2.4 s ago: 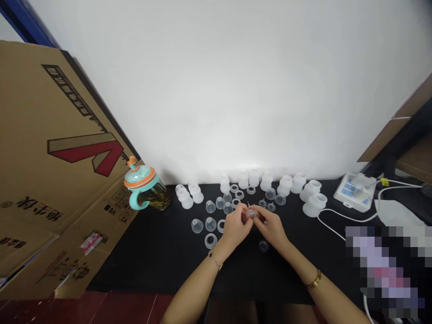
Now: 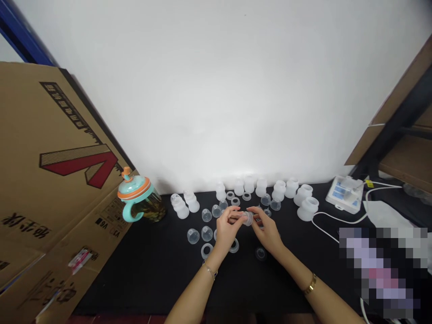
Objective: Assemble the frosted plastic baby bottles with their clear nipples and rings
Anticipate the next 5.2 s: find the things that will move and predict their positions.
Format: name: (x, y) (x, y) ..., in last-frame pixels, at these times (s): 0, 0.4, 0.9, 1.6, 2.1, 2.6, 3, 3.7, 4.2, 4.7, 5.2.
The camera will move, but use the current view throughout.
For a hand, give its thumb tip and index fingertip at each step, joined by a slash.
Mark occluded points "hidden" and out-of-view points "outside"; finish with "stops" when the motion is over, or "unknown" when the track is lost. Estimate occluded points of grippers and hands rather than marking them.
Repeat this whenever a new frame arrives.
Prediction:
clear nipple with screw ring: (247, 218) (243, 222) (241, 223) (246, 216) (246, 218) (247, 221) (248, 226) stops
left hand: (245, 216)/(240, 210) (242, 214)/(239, 222) (240, 213)/(237, 221) (245, 216)/(244, 212) (245, 216)/(244, 214) (246, 220)/(247, 214) (247, 227)/(249, 219) (249, 223)/(246, 212) (247, 221)/(247, 214) (247, 223)/(250, 223) (245, 222)/(249, 222)
right hand: (252, 220)/(248, 211) (248, 225)/(243, 213) (245, 229)/(240, 215) (245, 224)/(245, 210) (245, 224)/(244, 212) (263, 205)/(262, 199) (269, 203)/(266, 200) (279, 205)/(276, 198) (279, 205)/(275, 199) (278, 205)/(275, 199) (280, 200)/(276, 196)

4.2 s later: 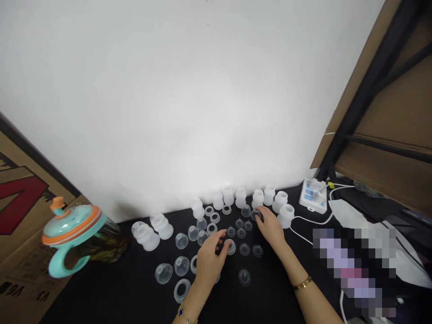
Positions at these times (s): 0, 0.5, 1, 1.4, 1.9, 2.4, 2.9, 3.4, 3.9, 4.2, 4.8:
frosted plastic baby bottle: (286, 216) (286, 216) (286, 216) (286, 216) (286, 216) (286, 216) (288, 216) (282, 208) (280, 211) (277, 212) (250, 224)
left hand: (227, 241)/(227, 232) (227, 242)/(231, 241) (226, 242)/(230, 241) (226, 242)/(230, 241) (226, 241)/(229, 241) (226, 242)/(229, 242) (225, 242)/(228, 242) (219, 237)/(223, 236) (196, 227)/(198, 225) (193, 226)/(195, 225) (218, 236)/(216, 230)
right hand: (259, 215)/(255, 209) (258, 215)/(254, 209) (259, 211)/(255, 206) (259, 210)/(256, 204) (258, 210)/(255, 206) (262, 209)/(258, 205) (274, 209)/(267, 203) (284, 207)/(279, 199) (283, 208)/(278, 199) (281, 207)/(277, 199) (250, 226)/(239, 224)

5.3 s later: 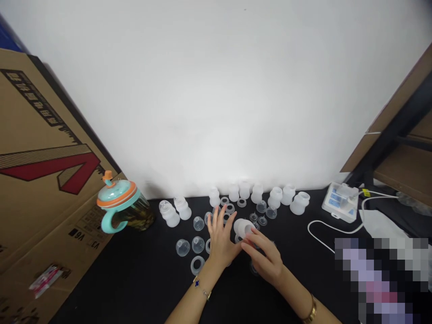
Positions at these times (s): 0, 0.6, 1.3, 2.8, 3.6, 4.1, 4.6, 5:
clear nipple with screw ring: (239, 239) (239, 239) (239, 239) (268, 212) (260, 208) (252, 211) (253, 210) (255, 213)
frosted plastic baby bottle: (244, 229) (236, 228) (220, 217) (234, 223) stops
left hand: (240, 233)/(237, 213) (240, 229)/(234, 221) (225, 219)/(222, 216) (229, 225)/(226, 213) (231, 224)/(230, 217) (231, 224)/(229, 215) stops
right hand: (250, 245)/(242, 244) (251, 239)/(254, 230) (238, 237)/(238, 235) (271, 207)/(269, 210) (265, 211)/(267, 206) (259, 213)/(257, 207) (259, 213)/(254, 209) (258, 217)/(259, 212)

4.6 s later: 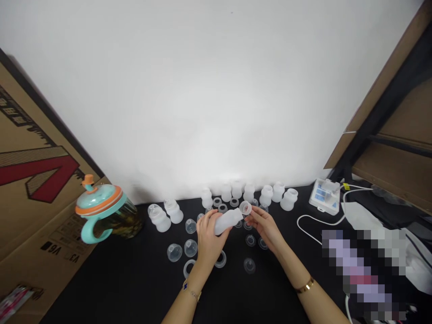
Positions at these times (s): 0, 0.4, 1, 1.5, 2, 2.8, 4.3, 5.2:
clear nipple with screw ring: (246, 208) (247, 212) (247, 213) (250, 212) (249, 213) (248, 214) (251, 217) (252, 220)
frosted plastic baby bottle: (227, 221) (226, 220) (231, 222) (235, 225) (235, 227) (235, 229) (236, 238) (235, 241)
left hand: (227, 224)/(222, 216) (224, 222)/(221, 213) (231, 226)/(227, 216) (237, 232)/(233, 220) (238, 234)/(235, 224) (239, 234)/(235, 225) (229, 226)/(243, 246) (229, 225)/(244, 249)

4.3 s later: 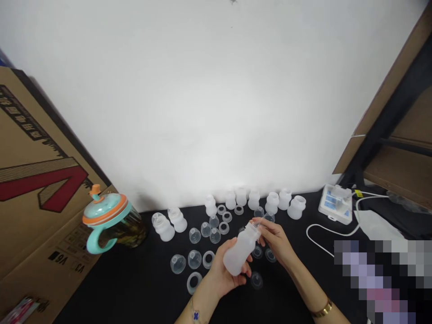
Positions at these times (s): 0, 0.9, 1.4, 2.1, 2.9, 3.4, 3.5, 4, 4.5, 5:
clear nipple with screw ring: (256, 228) (257, 231) (255, 230) (255, 230) (255, 228) (256, 231) (256, 231) (258, 236) stops
left hand: (234, 236)/(248, 259) (234, 236)/(250, 262) (235, 237)/(248, 251) (236, 238)/(247, 252) (242, 243)/(244, 258) (246, 247)/(241, 261) (246, 248)/(239, 262) (250, 254)/(242, 264) (251, 255)/(243, 265) (252, 256)/(248, 260)
right hand: (257, 226)/(251, 221) (258, 229)/(250, 223) (257, 226)/(251, 224) (258, 226)/(250, 223) (255, 224)/(251, 225) (254, 225)/(259, 233) (254, 224)/(259, 233) (253, 224)/(265, 236) (252, 223)/(268, 238) (253, 222)/(270, 239)

